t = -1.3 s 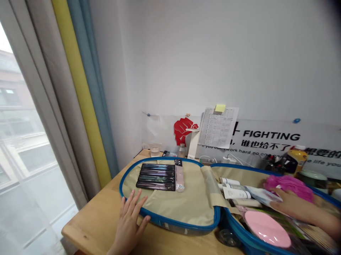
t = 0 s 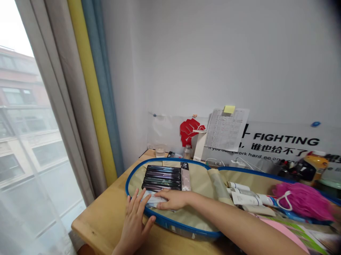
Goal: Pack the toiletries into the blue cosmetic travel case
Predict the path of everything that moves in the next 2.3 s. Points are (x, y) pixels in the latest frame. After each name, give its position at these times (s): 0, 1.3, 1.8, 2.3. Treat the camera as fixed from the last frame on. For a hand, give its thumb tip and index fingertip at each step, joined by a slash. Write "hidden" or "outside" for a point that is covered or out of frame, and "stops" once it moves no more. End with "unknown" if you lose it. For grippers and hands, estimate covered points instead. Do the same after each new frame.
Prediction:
magenta bath pouf: (303, 200) (300, 201) (295, 186) (290, 173)
right hand: (158, 208)/(153, 194) (273, 175)/(284, 178) unknown

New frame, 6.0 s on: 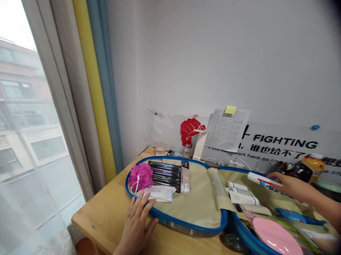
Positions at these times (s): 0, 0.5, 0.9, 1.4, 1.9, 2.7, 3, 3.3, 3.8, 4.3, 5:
toothpaste tube: hidden (172, 176) (163, 185) (159, 188) (164, 189) stops
white tube with black cap: (242, 199) (242, 199) (242, 199) (242, 199) (242, 199) (242, 199) (242, 199) (246, 198) (246, 199) (222, 162) (162, 176)

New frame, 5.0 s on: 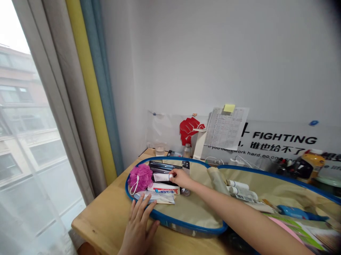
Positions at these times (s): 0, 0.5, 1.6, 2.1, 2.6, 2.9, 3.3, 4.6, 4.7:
small silvery tube with white cap: (241, 192) (241, 192) (241, 192) (240, 191) (231, 170) (184, 165) (162, 169) (162, 175) (162, 176)
right hand: (167, 177)/(168, 175) (167, 181)/(168, 180) (208, 169)/(212, 171) (242, 195)/(242, 190) (233, 174)/(235, 174) (184, 170)/(187, 171) (160, 173)/(162, 174) (161, 177)/(163, 173) (162, 177)/(164, 174)

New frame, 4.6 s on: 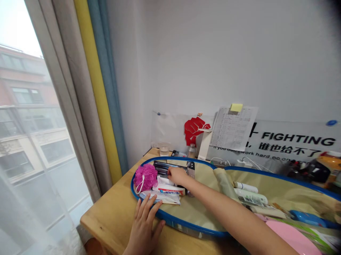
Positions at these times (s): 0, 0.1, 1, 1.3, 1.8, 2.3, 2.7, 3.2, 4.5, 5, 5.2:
small white tube with gold band: (247, 187) (247, 187) (247, 187) (247, 187) (247, 187) (245, 187) (229, 162) (166, 171) (165, 174) stops
cream cylindrical bottle: (267, 212) (267, 212) (267, 212) (267, 212) (267, 212) (267, 212) (267, 212) (267, 212) (267, 212) (266, 211) (260, 206)
right hand: (166, 177)/(168, 173) (167, 177)/(169, 174) (163, 179)/(165, 176) (167, 173)/(169, 170) (250, 183)/(249, 186) (249, 189)/(246, 186) (227, 166)/(228, 164) (166, 173)/(167, 169) (257, 196)/(255, 196) (271, 216)/(264, 210) (277, 215)/(262, 208)

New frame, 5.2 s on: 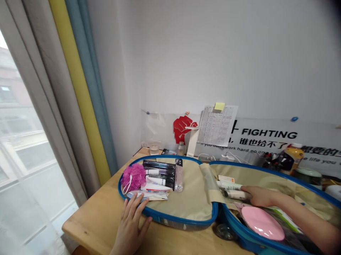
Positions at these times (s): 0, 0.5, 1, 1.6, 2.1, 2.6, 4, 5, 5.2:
cream cylindrical bottle: (238, 194) (198, 169) (152, 187) (149, 190) stops
small beige box with orange label: (226, 179) (226, 179) (226, 179) (226, 179) (226, 179) (226, 179) (230, 170) (179, 182) (176, 181)
right hand: (252, 201)/(241, 195) (205, 174)/(202, 176) (153, 192)/(155, 187) (155, 192)/(148, 189) (177, 174)/(167, 171) unknown

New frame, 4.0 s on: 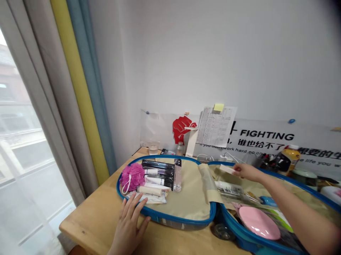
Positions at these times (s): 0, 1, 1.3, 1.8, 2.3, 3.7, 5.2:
small beige box with orange label: (228, 170) (178, 182) (175, 181) stops
pink oval case: (259, 222) (259, 222) (259, 222) (259, 222) (260, 221) (179, 196) (178, 198)
right hand: (227, 170)/(230, 172) (175, 175)/(176, 174) (171, 174)/(172, 172) (191, 158)/(192, 158) (255, 208)/(247, 202) (182, 212)/(173, 198) unknown

